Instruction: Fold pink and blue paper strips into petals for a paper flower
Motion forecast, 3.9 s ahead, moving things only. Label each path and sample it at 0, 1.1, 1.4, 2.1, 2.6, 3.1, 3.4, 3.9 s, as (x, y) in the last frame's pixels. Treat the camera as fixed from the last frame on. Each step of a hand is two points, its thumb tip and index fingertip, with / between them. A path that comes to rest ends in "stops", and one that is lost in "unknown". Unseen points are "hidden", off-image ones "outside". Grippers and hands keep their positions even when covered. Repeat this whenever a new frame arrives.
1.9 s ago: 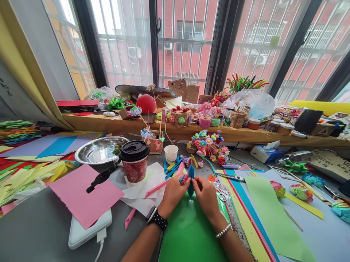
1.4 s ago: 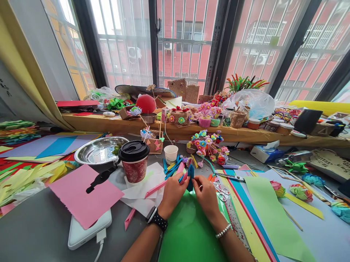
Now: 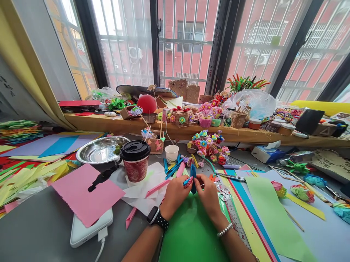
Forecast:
bunch of pink and blue folded paper strips: (188, 181) (188, 182) (188, 182) (188, 181) (180, 174) (172, 161) (171, 159) (169, 160)
left hand: (190, 181)/(190, 187) (190, 181)/(189, 186) (190, 182)/(190, 187) (190, 182)/(190, 186) (183, 173)/(183, 175) (171, 162)/(168, 155) (171, 161)/(170, 159) (169, 160)/(169, 159)

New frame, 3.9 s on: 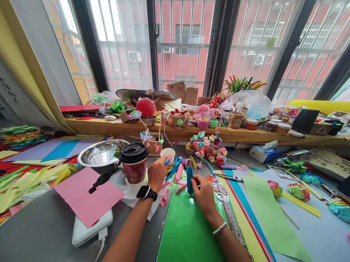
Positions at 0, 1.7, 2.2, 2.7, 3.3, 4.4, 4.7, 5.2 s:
bunch of pink and blue folded paper strips: (167, 162) hidden hidden (160, 197) (170, 156) (179, 174) (178, 175) (180, 177)
small white paper cup: (168, 156) hidden hidden (191, 189) (168, 153) stops

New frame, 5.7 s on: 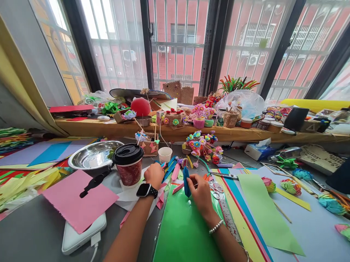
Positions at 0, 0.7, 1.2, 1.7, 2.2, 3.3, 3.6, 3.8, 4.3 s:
blue folded paper petals: (186, 181) (187, 181) (190, 176) (191, 175) (188, 177) (187, 177) (188, 178) (188, 177) (192, 177)
bunch of pink and blue folded paper strips: (163, 166) (161, 171) (178, 179) (175, 176) (176, 171) (177, 174) (178, 175) (178, 175) (181, 179)
left hand: (162, 170)/(159, 170) (156, 176)/(156, 177) (180, 183)/(178, 184) (182, 175)/(182, 178) (190, 172)/(187, 172) (186, 175)/(186, 174) (187, 177)/(185, 181) (186, 177)/(185, 181) (190, 177)/(192, 177)
right hand: (189, 178)/(187, 182) (188, 177)/(187, 180) (195, 173)/(193, 172) (193, 172)/(189, 173) (191, 175)/(186, 173) (191, 174)/(189, 176) (192, 174)/(191, 175) (192, 175)/(190, 176) (194, 173)/(193, 175)

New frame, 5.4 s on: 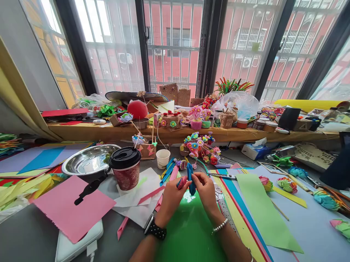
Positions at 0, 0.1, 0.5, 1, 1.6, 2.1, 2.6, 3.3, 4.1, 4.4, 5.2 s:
bunch of pink and blue folded paper strips: (182, 182) (180, 182) (179, 180) (179, 180) (181, 182) (182, 183) (173, 177) (162, 173) (179, 181) stops
left hand: (193, 182)/(188, 187) (193, 181)/(189, 185) (194, 181)/(192, 184) (192, 182)/(187, 189) (189, 183)/(182, 191) (188, 184)/(182, 192) (178, 178)/(177, 183) (163, 173)/(164, 174) (187, 182)/(188, 183) (189, 182)/(190, 186) (187, 181)/(187, 183)

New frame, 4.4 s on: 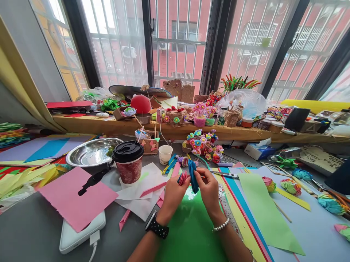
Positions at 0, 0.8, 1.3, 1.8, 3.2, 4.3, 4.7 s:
blue folded paper petals: (193, 176) (191, 175) (188, 177) (186, 174) (180, 170) stops
bunch of pink and blue folded paper strips: (183, 178) (181, 177) (183, 178) (179, 176) hidden (169, 173) (171, 172)
left hand: (191, 178)/(191, 182) (189, 177)/(188, 179) (183, 180)/(187, 176) (185, 176)/(183, 184) unknown
right hand: (197, 172)/(194, 171) (194, 173)/(191, 173) (191, 176)/(188, 176) (190, 177)/(187, 178) (187, 180)/(182, 170) (188, 176)/(186, 173) (184, 181)/(182, 185)

